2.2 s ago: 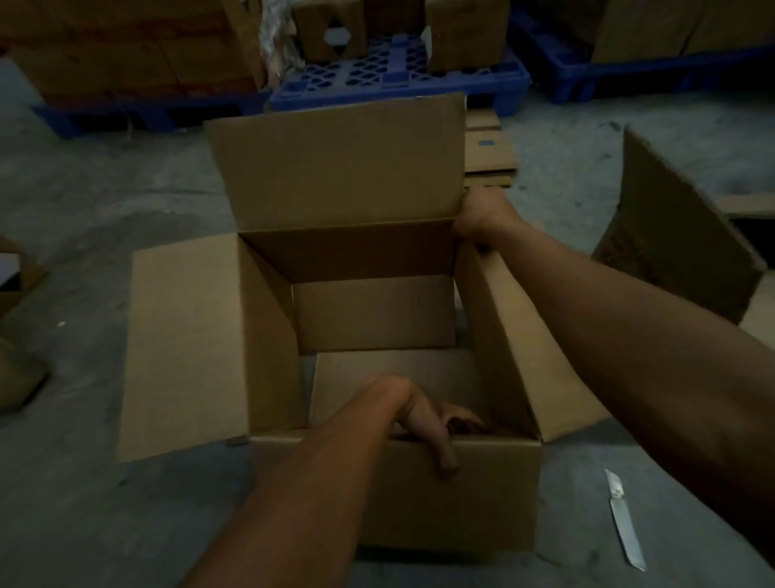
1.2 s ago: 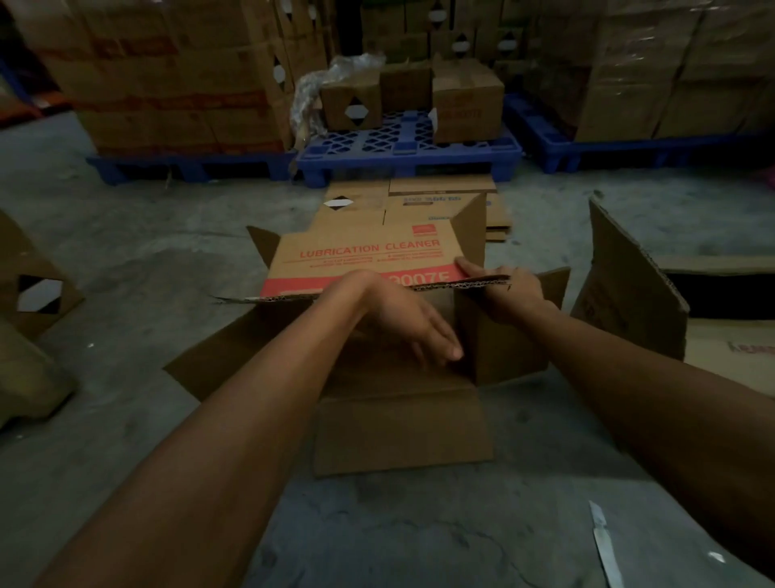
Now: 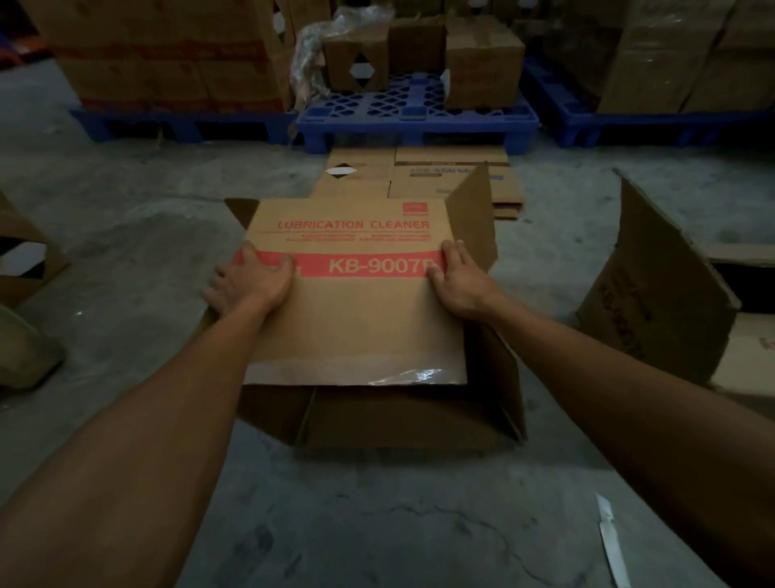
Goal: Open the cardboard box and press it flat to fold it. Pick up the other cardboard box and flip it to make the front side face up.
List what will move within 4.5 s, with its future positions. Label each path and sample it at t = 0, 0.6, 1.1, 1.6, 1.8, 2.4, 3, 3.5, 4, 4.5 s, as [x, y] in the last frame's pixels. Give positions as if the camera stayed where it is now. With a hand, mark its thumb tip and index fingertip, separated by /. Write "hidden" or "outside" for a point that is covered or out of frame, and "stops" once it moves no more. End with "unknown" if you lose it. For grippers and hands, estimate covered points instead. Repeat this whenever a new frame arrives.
cardboard box with red Lubrication Cleaner KB-9007E print: [363, 303] [319, 365] [325, 354] [323, 360] [328, 361] [388, 325] stops
cardboard box with dark red Lubrication Agent KB-9007B print: [702, 309] [702, 309] [702, 309] [702, 309] [702, 309] outside outside [753, 344] [757, 331] outside
left hand: [289, 253]/[245, 248] [349, 392]/[342, 371] [353, 389]/[343, 361] [353, 395]/[351, 360] [440, 388]/[441, 357] [656, 343]/[638, 347] [617, 321]/[579, 296] [575, 241]/[574, 246] [578, 329]/[558, 298] [668, 204]/[627, 214]
right hand: [429, 263]/[448, 242] [377, 398]/[375, 373] [426, 385]/[449, 363] [470, 433]/[472, 395] [528, 427]/[526, 409] outside outside outside outside outside

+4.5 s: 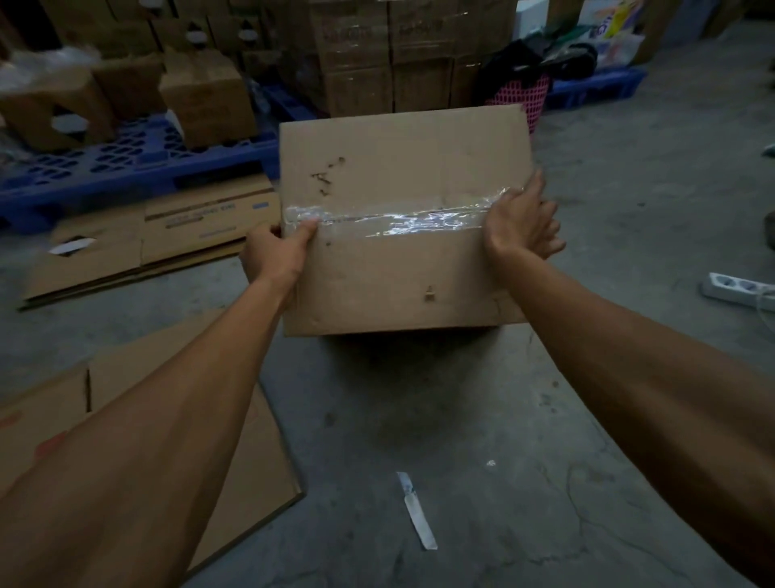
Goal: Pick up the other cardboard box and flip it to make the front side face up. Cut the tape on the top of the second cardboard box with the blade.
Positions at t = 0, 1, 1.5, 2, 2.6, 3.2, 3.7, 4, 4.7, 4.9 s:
cardboard box with dark red Lubrication Agent KB-9007B print: [406, 224] [416, 277] [386, 324] [388, 326] [384, 331] [384, 327] [393, 330] [451, 334] [417, 337] [417, 338]
small blade with white wrapped handle: [417, 512] [417, 512] [417, 512] [417, 512] [405, 488] [407, 412] [393, 284] [384, 279] [320, 298] [318, 299]
left hand: [314, 213]/[300, 228] [340, 254]/[315, 239] [332, 316]/[301, 290] [353, 306]/[355, 289] [355, 311]/[352, 287] [337, 295]/[340, 281] [333, 308]/[301, 305] [360, 301]/[347, 294] [316, 305]/[317, 303] [315, 306]/[316, 304]
right hand: [522, 191]/[543, 172] [488, 208]/[496, 203] [445, 287]/[457, 272] [445, 305]/[446, 296] [398, 493]/[414, 473] [398, 397]/[398, 394] [392, 285]/[388, 294] [387, 274]/[380, 272] [329, 288]/[321, 288] [326, 290]/[324, 293]

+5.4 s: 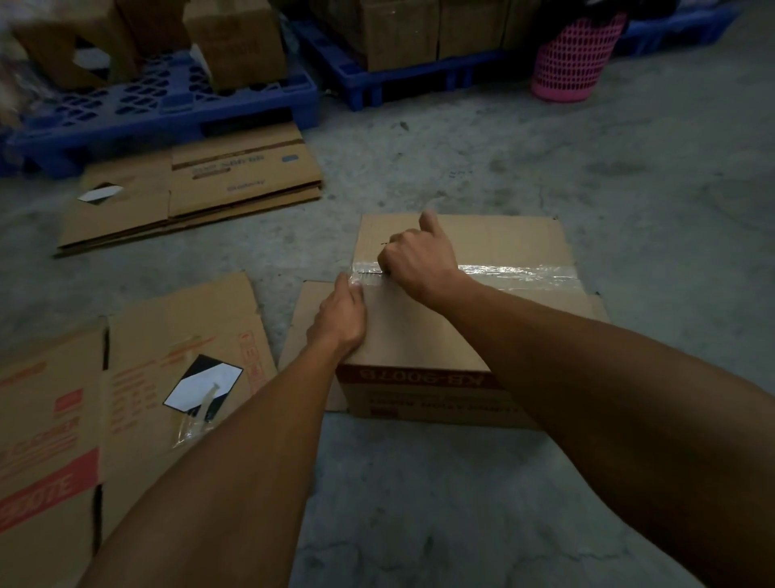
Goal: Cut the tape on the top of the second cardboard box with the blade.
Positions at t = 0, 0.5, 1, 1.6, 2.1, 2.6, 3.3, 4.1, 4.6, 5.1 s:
cardboard box with dark red Lubrication Agent KB-9007B print: [458, 318] [462, 320] [464, 320] [441, 298] [440, 300] [442, 292] stops
left hand: [354, 279]/[349, 271] [380, 287]/[391, 267] [435, 283]/[413, 266] [449, 283]/[425, 252] [438, 283]/[421, 248] [521, 291]/[514, 262] [523, 291]/[516, 264] [521, 291]/[514, 265] [521, 292]/[515, 265] [527, 295]/[517, 258]
right hand: [394, 256]/[396, 266] [449, 257]/[448, 267] [494, 263]/[484, 269] [471, 249]/[458, 252] [563, 265]/[550, 267] [576, 266]/[558, 263] [571, 269]/[563, 256] [577, 268]/[569, 254] [566, 264]/[557, 261] [567, 261]/[558, 253]

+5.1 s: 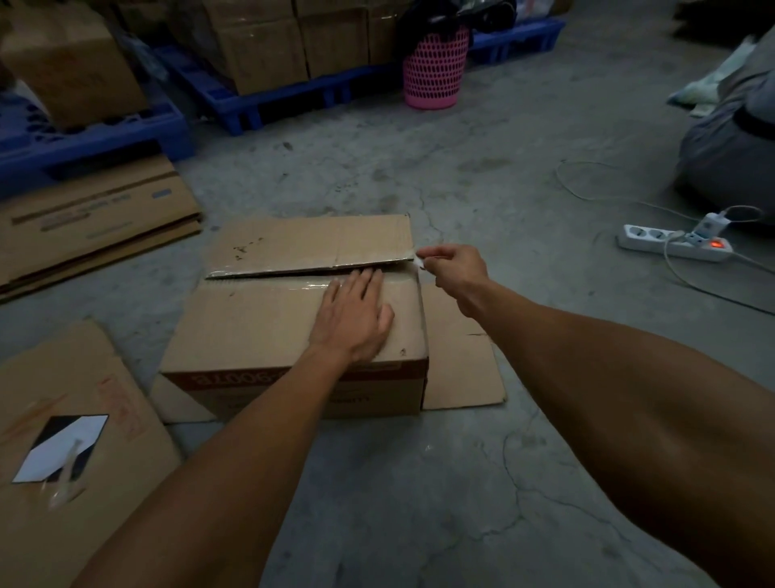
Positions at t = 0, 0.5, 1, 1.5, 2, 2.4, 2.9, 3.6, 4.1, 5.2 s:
cardboard box with dark red Lubrication Agent KB-9007B print: [309, 315] [308, 315] [307, 314] [312, 320] [409, 332] [419, 319] [349, 314] [356, 313] [365, 292] [365, 285]
small blade with white wrapped handle: [421, 262] [423, 268] [442, 275] [387, 279] [447, 288] [470, 286] [390, 248] [363, 270] [372, 267] [445, 296]
left hand: [388, 301]/[377, 267] [398, 290]/[382, 263] [365, 280]/[370, 268] [235, 314]/[179, 337] [341, 341]/[350, 383] [324, 284]/[306, 273] [278, 343]/[265, 346] [354, 366]/[346, 290] [382, 340]/[365, 282] [368, 314]/[350, 275]
right hand: [419, 262]/[409, 256] [430, 264]/[419, 264] [441, 275]/[439, 278] [391, 288]/[397, 286] [454, 290]/[483, 297] [469, 300]/[492, 307] [396, 249]/[396, 259] [372, 267]/[363, 261] [388, 258]/[379, 260] [452, 285]/[442, 294]

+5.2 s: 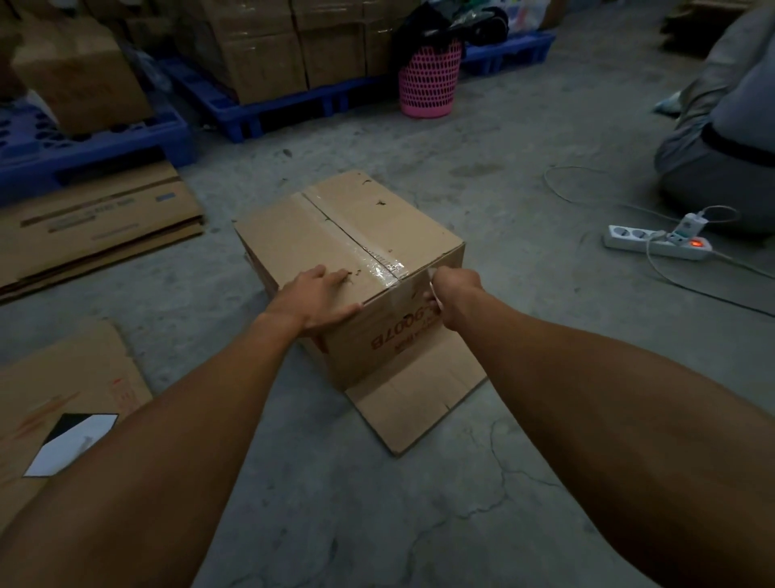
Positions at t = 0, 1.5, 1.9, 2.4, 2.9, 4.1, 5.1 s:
cardboard box with dark red Lubrication Agent KB-9007B print: [357, 276] [352, 279] [352, 277] [351, 278] [350, 279] [347, 274] [334, 274]
small blade with white wrapped handle: [432, 286] [417, 282] [417, 282] [410, 284] [408, 284] [389, 295] [387, 503]
left hand: [360, 303]/[343, 268] [359, 299]/[345, 268] [359, 300]/[346, 269] [359, 301]/[345, 268] [364, 295]/[346, 276] [340, 289]/[343, 245] [349, 308]/[330, 271]
right hand: [438, 276]/[429, 285] [426, 275]/[417, 275] [427, 273]/[418, 275] [416, 274]/[407, 274] [407, 281]/[406, 276] [385, 291]/[386, 284] [388, 430]/[385, 435]

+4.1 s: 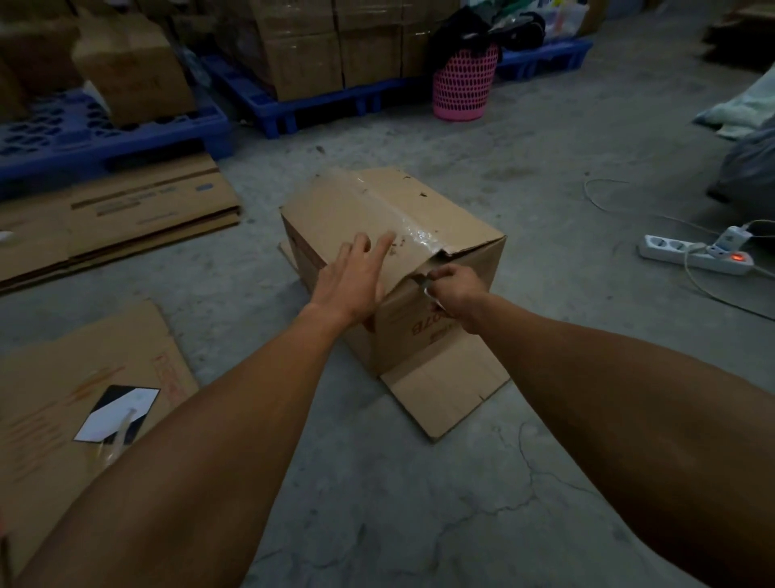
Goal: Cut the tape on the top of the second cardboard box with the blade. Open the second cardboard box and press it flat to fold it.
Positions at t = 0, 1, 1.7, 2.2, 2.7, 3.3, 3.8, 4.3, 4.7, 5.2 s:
cardboard box with dark red Lubrication Agent KB-9007B print: [390, 267] [377, 266] [381, 263] [380, 262] [396, 259] [391, 259] [388, 301] [391, 301] [387, 280] [393, 281]
small blade with white wrapped handle: [429, 290] [417, 494] stops
left hand: [383, 281]/[388, 238] [390, 300]/[372, 263] [303, 250]/[273, 201] [280, 334]/[258, 316] [367, 356]/[340, 335] [314, 322]/[311, 333] [336, 296]/[313, 278] [400, 308]/[351, 271] [381, 260]/[349, 241] [277, 237]/[273, 234]
right hand: [425, 285]/[426, 279] [419, 422]/[415, 427] [367, 278]/[377, 270] [338, 281]/[343, 271] [377, 286]/[377, 259] [353, 307]/[351, 279] [388, 295]/[390, 301] [393, 305]/[442, 272] [405, 263]/[430, 260] [524, 224]/[528, 175]

